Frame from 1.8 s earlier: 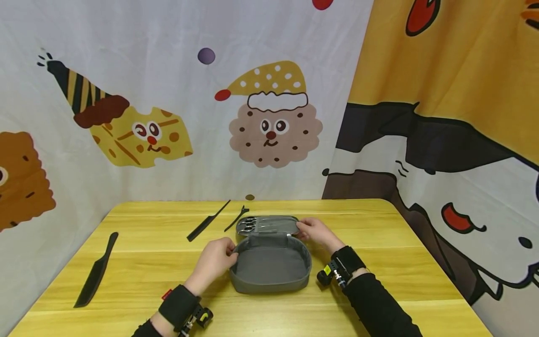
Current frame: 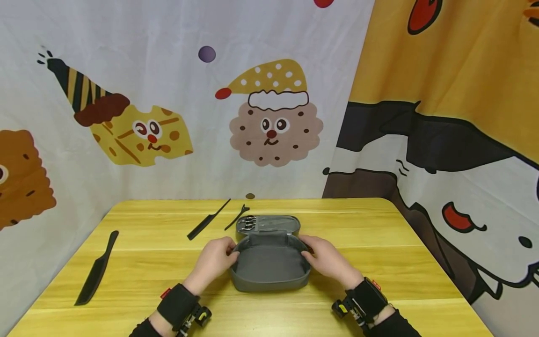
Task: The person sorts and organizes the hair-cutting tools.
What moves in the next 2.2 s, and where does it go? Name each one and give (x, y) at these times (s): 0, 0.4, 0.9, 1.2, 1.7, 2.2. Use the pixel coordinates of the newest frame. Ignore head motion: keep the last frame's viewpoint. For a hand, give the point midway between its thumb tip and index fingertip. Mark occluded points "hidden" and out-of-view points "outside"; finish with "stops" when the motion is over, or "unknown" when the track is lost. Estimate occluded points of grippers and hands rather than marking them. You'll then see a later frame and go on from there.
left hand: (238, 255) (233, 250) (205, 249) (192, 247) (169, 242) (138, 241)

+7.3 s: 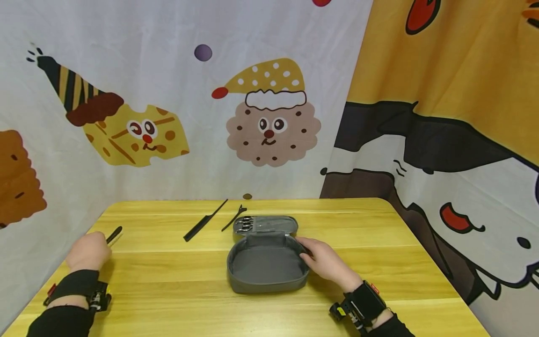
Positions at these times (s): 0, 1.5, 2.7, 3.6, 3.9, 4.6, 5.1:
wide black handled comb: (103, 244) (155, 226) (218, 222) (252, 232) (255, 233) (264, 235) (272, 231)
left hand: (101, 250) (158, 213) (221, 218) (256, 235) (261, 237) (260, 236) (239, 230)
right hand: (299, 247) (299, 247) (296, 213) (272, 217) (267, 225) (275, 221) (278, 219)

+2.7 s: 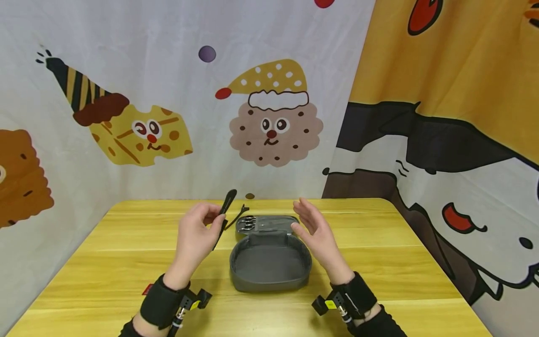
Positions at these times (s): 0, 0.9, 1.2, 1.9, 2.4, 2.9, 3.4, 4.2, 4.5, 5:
wide black handled comb: (221, 221) (255, 230) (257, 232) (267, 233) (274, 229) (276, 231) (277, 237) (278, 253) (278, 257) (273, 264)
left hand: (224, 216) (259, 234) (263, 235) (262, 234) (242, 228) (234, 238) (236, 250) (234, 257) stops
right hand: (298, 213) (274, 216) (269, 223) (277, 220) (281, 218) (276, 219) (268, 224) (257, 241) (256, 248) (249, 255)

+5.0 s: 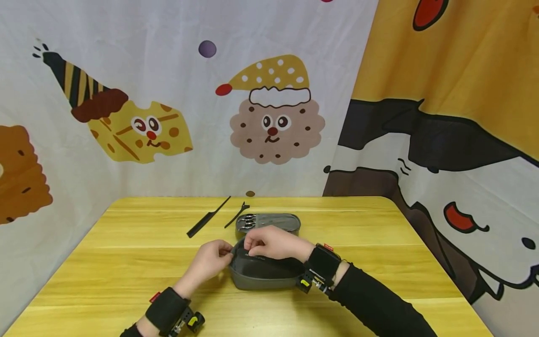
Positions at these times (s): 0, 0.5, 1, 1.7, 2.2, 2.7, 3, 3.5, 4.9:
wide black handled comb: (274, 263) (270, 267) (267, 269) (265, 270) (263, 270) (268, 268) stops
right hand: (250, 254) (244, 261) (243, 264) (243, 267) (245, 269) unknown

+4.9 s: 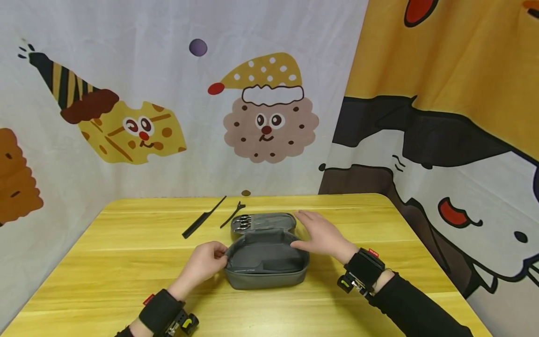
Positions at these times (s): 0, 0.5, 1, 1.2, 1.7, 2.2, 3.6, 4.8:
left hand: (228, 259) (228, 259) (228, 259) (228, 259) (228, 252) (219, 235) (206, 222) (200, 223)
right hand: (294, 230) (300, 234) (299, 239) (298, 241) stops

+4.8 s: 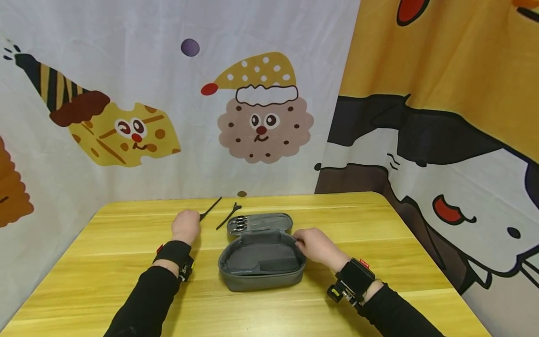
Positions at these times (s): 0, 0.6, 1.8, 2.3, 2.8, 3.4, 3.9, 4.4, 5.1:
thin black tail comb: (202, 216) (200, 211) (210, 204) (221, 203) (237, 206) (251, 211) (255, 215) (255, 217) (271, 210)
left hand: (196, 225) (191, 221) (203, 216) (215, 215) (228, 217) (241, 222) (244, 223) (248, 227) (230, 229)
right hand: (296, 245) (296, 245) (295, 243) (285, 216) (284, 198) (280, 192) (274, 196) (276, 197) (283, 194)

